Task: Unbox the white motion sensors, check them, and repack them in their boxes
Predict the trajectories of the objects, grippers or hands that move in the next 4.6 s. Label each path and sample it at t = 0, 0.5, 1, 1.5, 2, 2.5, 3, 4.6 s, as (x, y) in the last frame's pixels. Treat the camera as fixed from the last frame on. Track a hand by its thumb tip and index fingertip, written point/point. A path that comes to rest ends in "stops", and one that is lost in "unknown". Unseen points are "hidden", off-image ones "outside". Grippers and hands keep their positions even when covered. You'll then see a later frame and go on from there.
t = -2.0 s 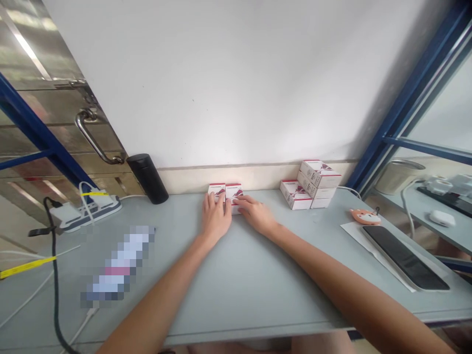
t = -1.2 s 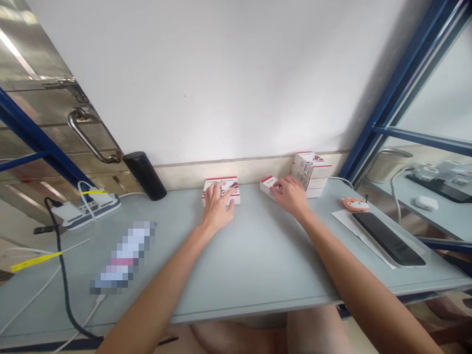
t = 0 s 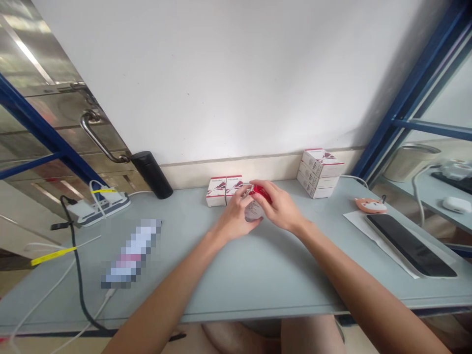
white and red cardboard box: (255, 205) (266, 201) (251, 206) (258, 206) (256, 197) (256, 198) (251, 199) (275, 174)
small white mounting base: hidden hidden hidden hidden (278, 169) (281, 196) stops
left hand: (260, 217)/(259, 193) (256, 221)/(264, 208) (256, 215)/(248, 188) (257, 215)/(256, 191) (255, 211)/(250, 185) (255, 211)/(252, 185) (240, 208)/(255, 191) (266, 186)/(280, 172)
right hand: (255, 196)/(249, 188) (280, 174)/(271, 183) (265, 191)/(259, 194) (266, 194)/(260, 195) (281, 173)/(278, 177) (283, 184)/(280, 180) (263, 197)/(256, 194) (348, 171)/(346, 168)

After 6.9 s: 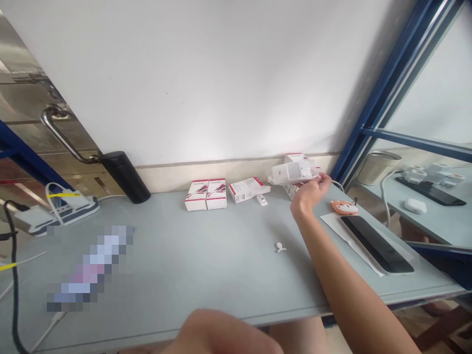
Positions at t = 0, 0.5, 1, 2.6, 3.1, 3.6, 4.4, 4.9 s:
white motion sensor: (292, 173) (291, 171) (292, 172) (238, 214) (230, 209) (242, 214) (242, 225) (243, 227)
clear plastic bag: (291, 174) (292, 170) (294, 170) (268, 160) (233, 183) (239, 184) stops
right hand: (317, 174)/(315, 171) (317, 173)/(315, 172) (310, 171)/(305, 168) (291, 170)/(290, 164) (248, 194)/(240, 183) (246, 190)/(245, 200) (304, 155)/(298, 164) (298, 161)/(298, 162)

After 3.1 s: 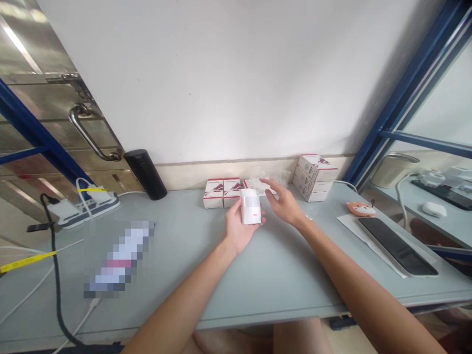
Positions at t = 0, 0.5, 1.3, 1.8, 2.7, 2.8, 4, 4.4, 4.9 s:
white motion sensor: (251, 206) (263, 211) (264, 222) (264, 224) (261, 217) (259, 214) (248, 205) (248, 206) (254, 208)
clear plastic bag: (271, 180) (281, 180) (281, 180) (281, 180) (281, 180) (281, 180) (281, 180) (291, 185) (317, 171)
left hand: (246, 200)/(255, 199) (258, 206)/(267, 201) (258, 213)/(275, 222) (257, 217)/(276, 222) (252, 212)/(269, 209) (251, 210)/(268, 208) (241, 205)/(252, 197) (242, 205)/(253, 198) (246, 206)/(260, 201)
right hand: (268, 192)/(259, 182) (266, 188)/(264, 199) (328, 155)/(319, 164) (321, 161)/(318, 163) (286, 179)/(274, 180) (278, 185)/(265, 186) (282, 191)/(278, 180) (285, 185)/(278, 179) (280, 183)/(280, 177)

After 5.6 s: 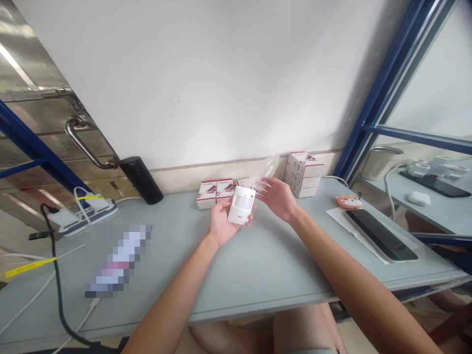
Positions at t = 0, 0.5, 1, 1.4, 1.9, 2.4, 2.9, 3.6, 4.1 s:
clear plastic bag: (264, 174) (265, 177) (260, 180) (250, 184) (250, 184) (244, 190) (245, 195) (242, 198) (245, 206)
left hand: (233, 202)/(246, 193) (234, 203)/(249, 197) (238, 203)/(248, 191) (231, 195)/(241, 192) (241, 196)/(239, 192) (248, 204)/(239, 192) (253, 213)/(243, 194) (249, 206)/(241, 191) (253, 209)/(247, 201)
right hand: (266, 179)/(264, 181) (261, 189)/(257, 188) (254, 181)/(248, 192) (244, 200)/(240, 205) (245, 205)/(245, 199) (247, 200)/(246, 192) unknown

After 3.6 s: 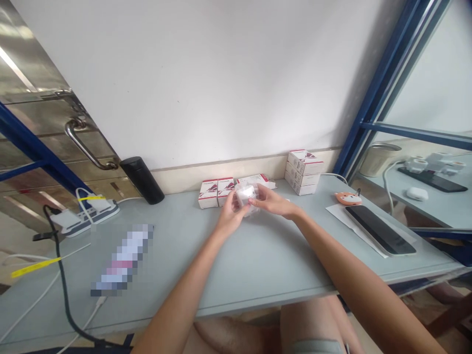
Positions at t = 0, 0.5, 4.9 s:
left hand: (251, 204)/(242, 189) (254, 206)/(248, 199) (233, 192)/(232, 189)
right hand: (248, 200)/(245, 192) (247, 224)/(243, 197) unknown

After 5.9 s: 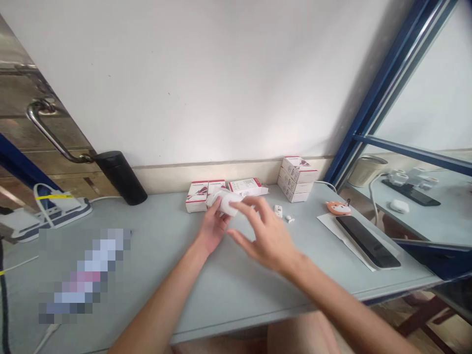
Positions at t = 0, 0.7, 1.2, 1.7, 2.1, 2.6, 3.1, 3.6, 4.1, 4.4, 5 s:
white and red cardboard box: (246, 187) (246, 187) (246, 187) (246, 187) (246, 187) (246, 187) (246, 187) (246, 187) (250, 185) (254, 194) (242, 210)
white motion sensor: (225, 202) (237, 211) (239, 209) (237, 208) (233, 204) (236, 209) (241, 209) (252, 219) (280, 189) (290, 184) (269, 200)
clear plastic bag: (225, 202) (237, 211) (240, 209) (237, 208) (233, 204) (236, 208) (241, 209) (252, 218) (280, 189) (290, 184) (269, 200)
left hand: (223, 197)/(225, 194) (233, 204)/(238, 203) (235, 203)/(240, 200) (237, 203)/(229, 195) (240, 203)/(222, 194) (235, 203)/(234, 198) (245, 208)/(247, 204) (261, 222)/(261, 215) (253, 188)/(250, 179) (247, 203)/(255, 176) (232, 216)/(243, 196)
right hand: (229, 235)/(227, 210) (246, 232)/(243, 214) (255, 217)/(257, 221) (255, 208)/(256, 212) (251, 217)/(250, 218) (254, 218)/(246, 214) (259, 220)/(248, 226) (255, 238)/(249, 199) (269, 194)/(287, 173) (278, 187)/(300, 168) (258, 209)/(271, 182)

